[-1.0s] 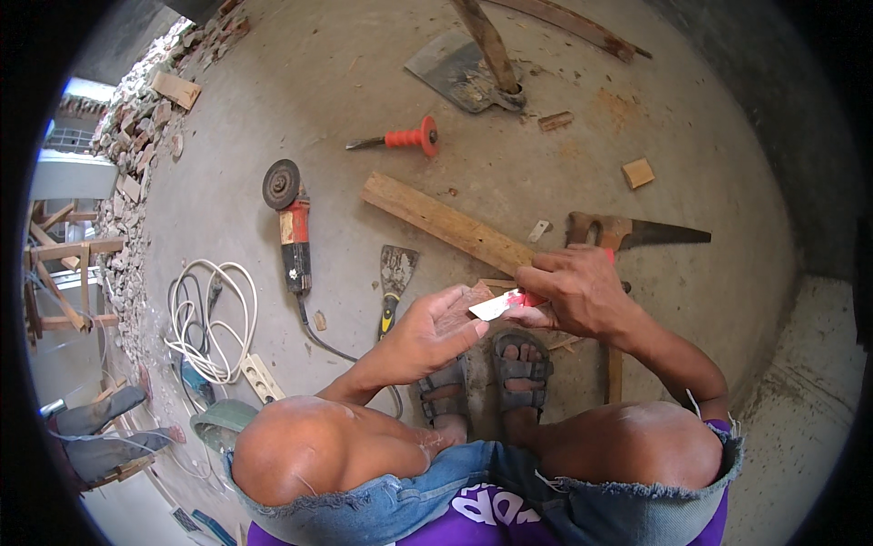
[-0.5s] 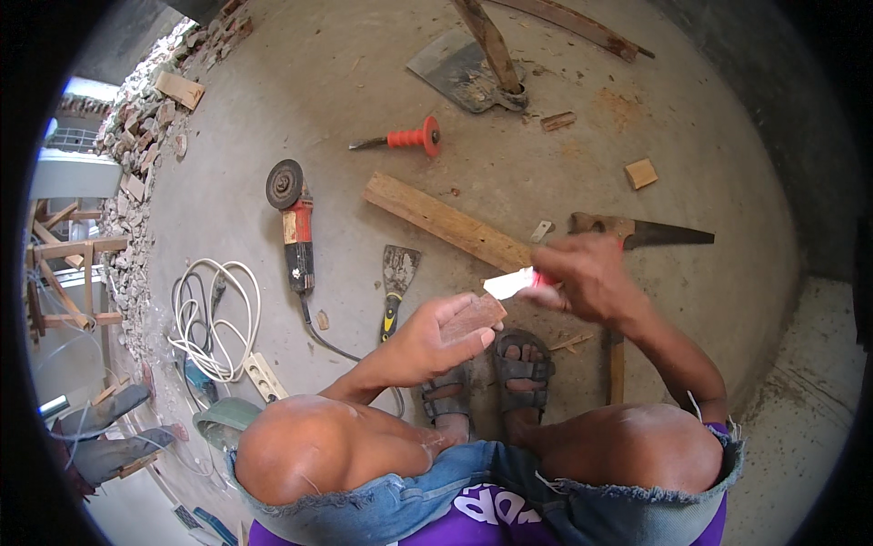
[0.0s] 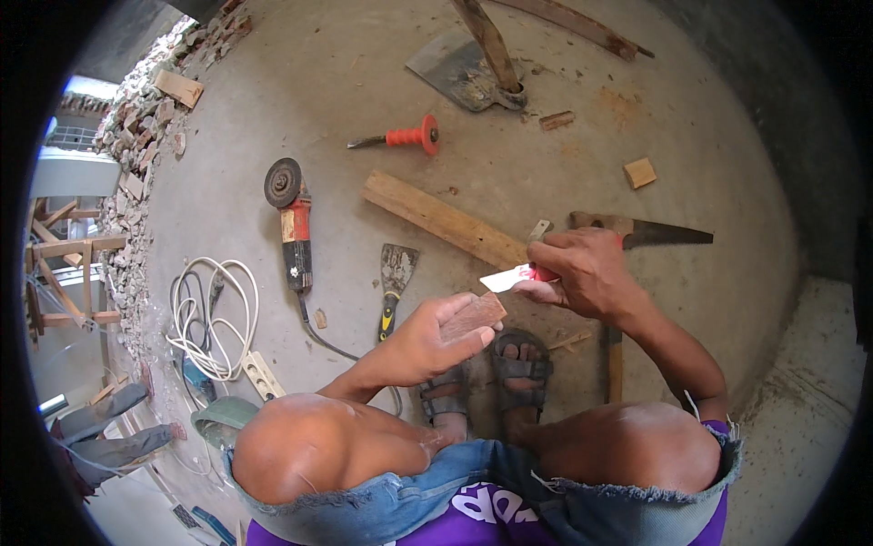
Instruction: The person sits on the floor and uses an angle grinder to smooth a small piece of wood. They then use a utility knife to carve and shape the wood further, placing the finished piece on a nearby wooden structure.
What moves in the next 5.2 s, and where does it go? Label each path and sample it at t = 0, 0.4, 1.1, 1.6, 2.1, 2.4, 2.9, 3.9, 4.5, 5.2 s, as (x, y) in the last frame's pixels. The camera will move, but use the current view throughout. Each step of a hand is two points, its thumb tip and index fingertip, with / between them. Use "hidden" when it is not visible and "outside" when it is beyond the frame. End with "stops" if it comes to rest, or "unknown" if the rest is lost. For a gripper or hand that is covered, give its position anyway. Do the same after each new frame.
red utility knife: (535, 273) (574, 201) (596, 169) stops
small wooden wedge: (473, 315) (468, 306) (463, 245) (536, 75) (514, 66) (515, 64) (516, 66) (519, 69) (490, 79) (489, 85)
left hand: (489, 328)/(494, 308) (486, 324)/(493, 300) (455, 245)/(469, 220) (467, 280)/(479, 282) (478, 334)/(486, 336) (479, 335)/(487, 337) (481, 336)/(489, 339) outside outside outside
right hand: (519, 296)/(544, 274) (562, 204)/(577, 196) (488, 285)/(482, 243) (545, 78)/(552, 61) (510, 72)/(517, 58) (514, 72)/(522, 60) (513, 79)/(521, 67) (510, 85)/(521, 77) (479, 95)/(496, 76) (482, 98)/(499, 98)

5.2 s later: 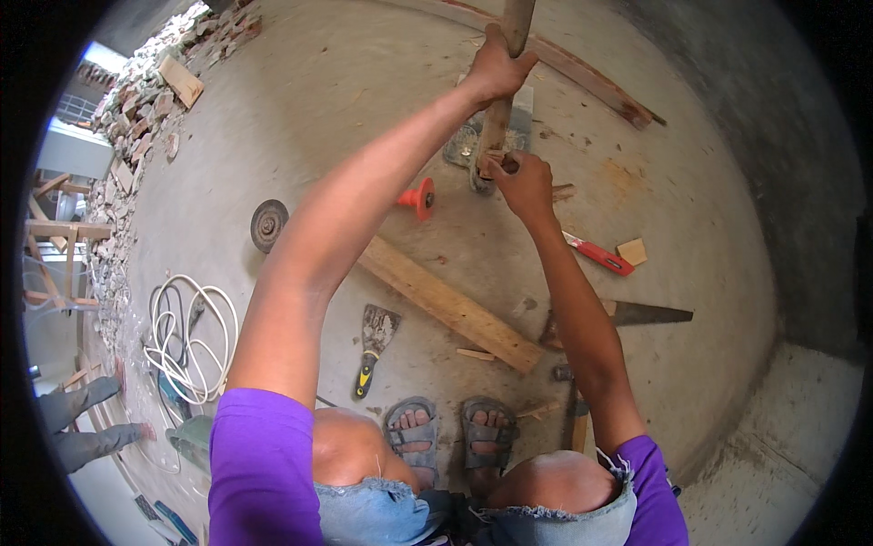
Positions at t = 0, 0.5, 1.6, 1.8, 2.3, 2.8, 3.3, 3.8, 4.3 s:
small wooden wedge: (498, 164) (508, 163) (502, 157) (504, 155) (504, 149) (549, 124) (538, 232) stops
hoe with long wooden handle: (498, 112) (488, 102) (495, 106) (494, 108) (483, 111) (478, 108) (464, 103) (445, 105) (402, 86)
left hand: (534, 55)/(501, 37) (495, 55)/(454, 51) (498, 57)/(479, 52) (495, 58)/(470, 56) (480, 60)/(454, 64) (481, 60)/(457, 67) (481, 113)/(449, 123) (491, 166)/(496, 148) (468, 123)/(475, 87)
right hand: (487, 164)/(504, 164) (505, 172)/(518, 156) (506, 158)/(520, 146) (510, 157)/(519, 139) (511, 152)/(514, 128) (555, 114)/(561, 107) (534, 197)/(542, 172) (529, 216)/(537, 196) (544, 242)/(553, 223)

